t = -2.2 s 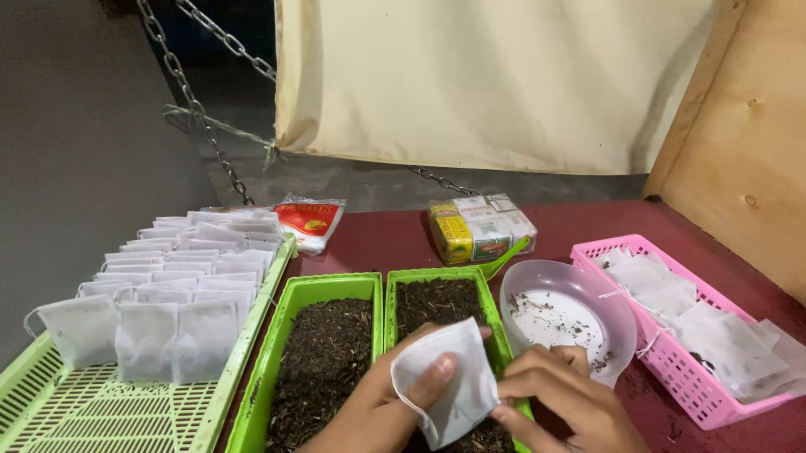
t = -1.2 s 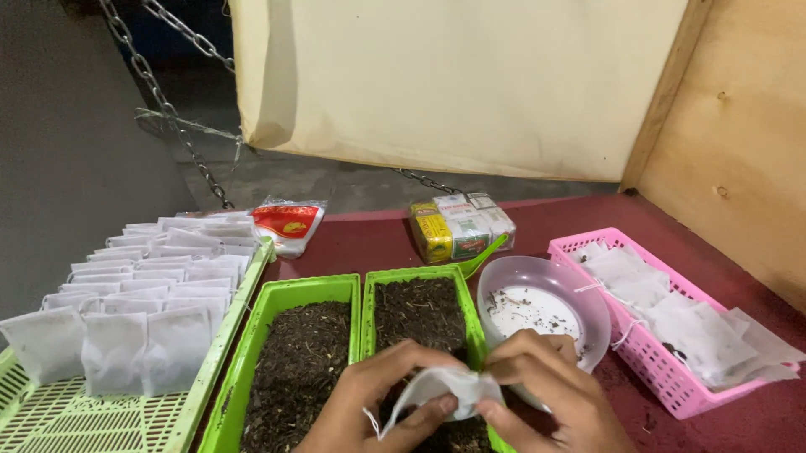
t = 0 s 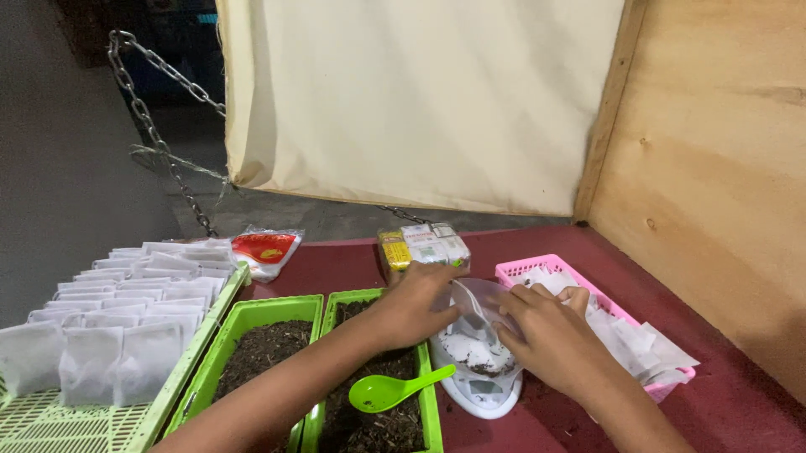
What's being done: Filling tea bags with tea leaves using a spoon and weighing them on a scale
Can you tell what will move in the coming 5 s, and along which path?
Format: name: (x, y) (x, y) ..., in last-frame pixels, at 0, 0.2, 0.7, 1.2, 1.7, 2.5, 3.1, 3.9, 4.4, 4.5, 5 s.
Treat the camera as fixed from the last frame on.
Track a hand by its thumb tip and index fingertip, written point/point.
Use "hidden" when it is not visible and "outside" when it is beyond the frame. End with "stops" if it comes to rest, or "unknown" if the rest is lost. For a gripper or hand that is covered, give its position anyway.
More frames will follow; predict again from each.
green plastic spoon: (395, 389) (395, 389) (395, 389) (395, 389) (395, 389) (395, 367) (403, 365) (401, 366) (400, 377) stops
left hand: (461, 311)/(469, 274) (449, 335)/(448, 289) (407, 392)/(410, 356) (408, 406)/(411, 368) (403, 413)/(408, 372) (395, 408)/(399, 358) (391, 395)/(396, 355) (386, 399)/(398, 352) (383, 398)/(396, 360) (379, 397)/(398, 363) (380, 391)/(398, 358)
right hand: (496, 328)/(494, 312) (512, 310)/(504, 294) (502, 334)/(472, 324) (502, 316)/(486, 315) (484, 341)/(469, 323) (452, 376)/(437, 362) (456, 369)/(459, 361) (440, 383)/(449, 382) (427, 411)/(411, 400) (431, 414)/(413, 402) (441, 408)/(420, 401)

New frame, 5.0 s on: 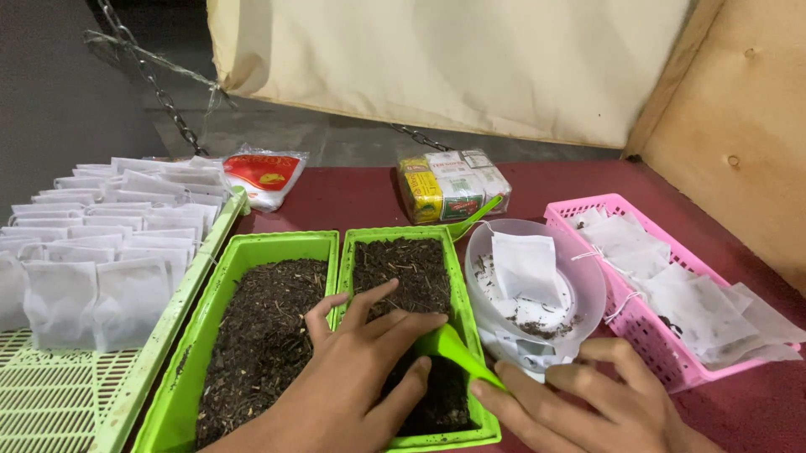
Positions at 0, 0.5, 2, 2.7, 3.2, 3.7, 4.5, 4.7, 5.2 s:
green plastic spoon: (456, 350) (458, 361) (446, 328) (461, 346) stops
left hand: (425, 366)/(445, 323) (433, 384)/(450, 337) (422, 360)/(444, 307) (429, 365)/(442, 324) (430, 370)/(445, 324) stops
right hand: (511, 396)/(482, 386) (497, 400)/(477, 393) (521, 388)/(488, 352) (586, 270)/(588, 279) (569, 294)/(554, 259) (554, 328)/(516, 288) (556, 345)/(515, 302) (565, 347)/(517, 294) (558, 343)/(516, 294)

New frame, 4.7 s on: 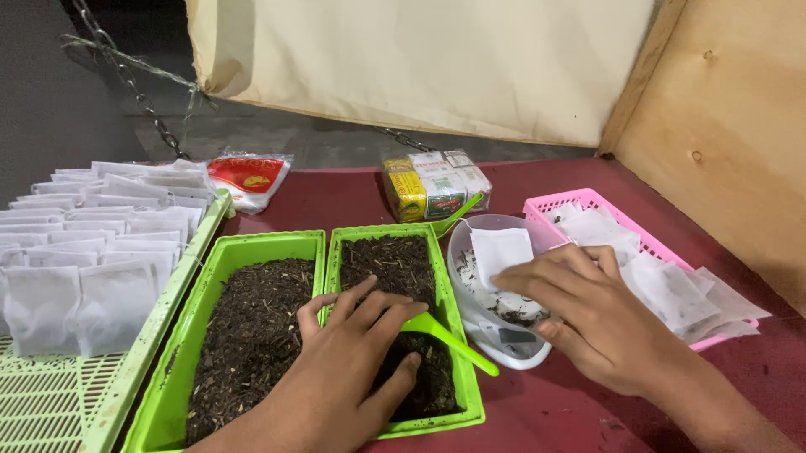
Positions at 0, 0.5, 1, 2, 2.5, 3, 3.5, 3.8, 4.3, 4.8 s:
right hand: (536, 328)/(493, 283) (531, 325)/(493, 283) (527, 321)/(493, 280) (534, 308)/(497, 269) (528, 300)/(502, 277) (533, 302)/(502, 272) (530, 303)/(494, 275) (525, 305)/(494, 268) (524, 305)/(494, 270) (526, 299)/(496, 271)

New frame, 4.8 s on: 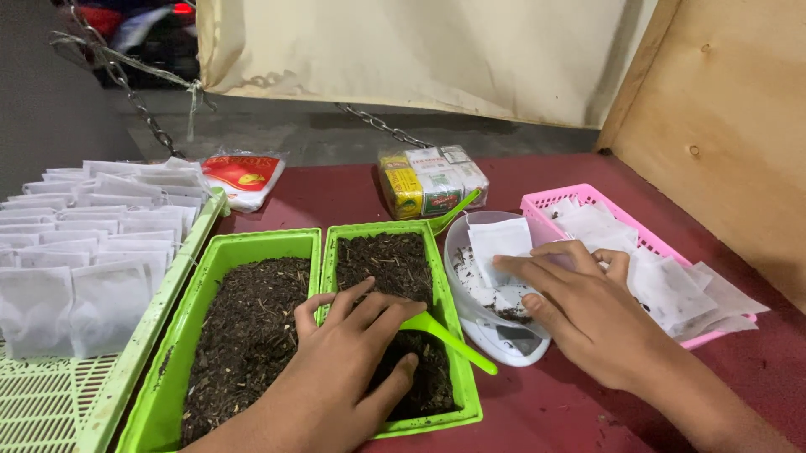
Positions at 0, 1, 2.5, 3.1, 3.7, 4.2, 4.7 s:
white drawstring tea bag: (500, 248) (499, 258) (291, 324) outside outside outside outside
left hand: (411, 360)/(425, 317) (455, 357)/(471, 294) (267, 320)/(261, 333) outside outside outside (365, 373)/(326, 224)
right hand: (522, 293)/(492, 266) (530, 275)/(528, 282) (324, 359)/(278, 329) outside outside outside (157, 213)/(162, 199)

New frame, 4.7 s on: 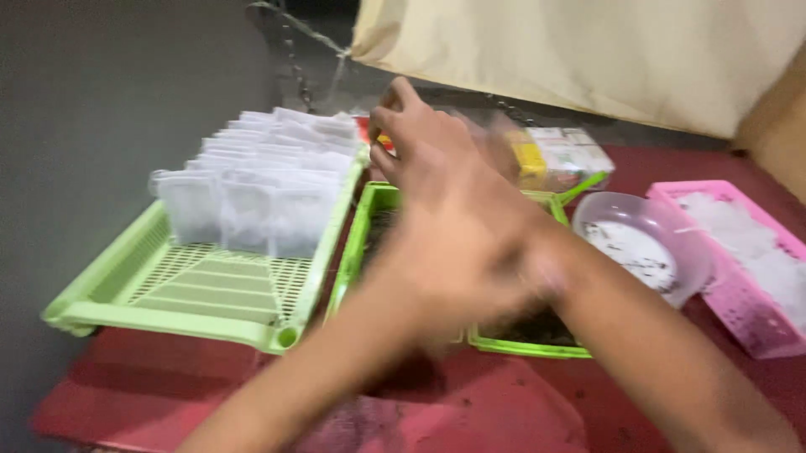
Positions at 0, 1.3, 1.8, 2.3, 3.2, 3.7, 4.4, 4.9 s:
white drawstring tea bag: hidden outside outside (790, 248) (661, 255) (612, 244) (597, 249) (579, 237)
left hand: (552, 281)/(529, 169) outside outside/(804, 444) outside (612, 267)/(595, 195) (579, 237)/(577, 229) (590, 262)/(564, 267) (580, 248)/(561, 239)
right hand: (378, 150)/(378, 140) outside/(776, 189) (804, 260)/(755, 222) outside/(786, 221) (675, 236)/(660, 242) (614, 265)/(614, 216) (613, 271)/(641, 222) (588, 313)/(585, 280)

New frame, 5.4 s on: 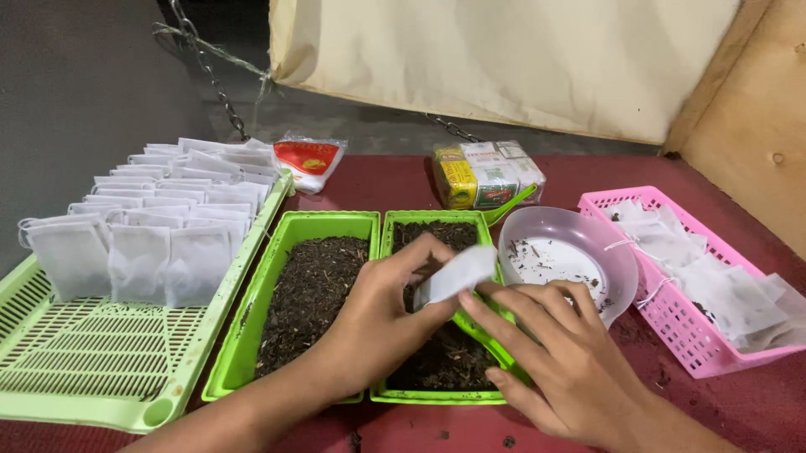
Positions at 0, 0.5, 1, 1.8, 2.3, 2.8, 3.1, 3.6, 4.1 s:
white drawstring tea bag: (456, 276) (469, 275) (444, 272) (459, 316) (467, 303) (477, 280) (500, 296) (496, 303) (491, 309)
left hand: (460, 293)/(460, 284) (450, 282)/(457, 272) (452, 264)/(417, 290) unknown
right hand: (486, 366)/(465, 298) (491, 364)/(485, 301) (494, 358)/(469, 323) (508, 327)/(488, 313) (512, 315)/(501, 308) (516, 312)/(513, 285) (521, 311)/(516, 286) (527, 305)/(511, 291) (515, 307)/(497, 302)

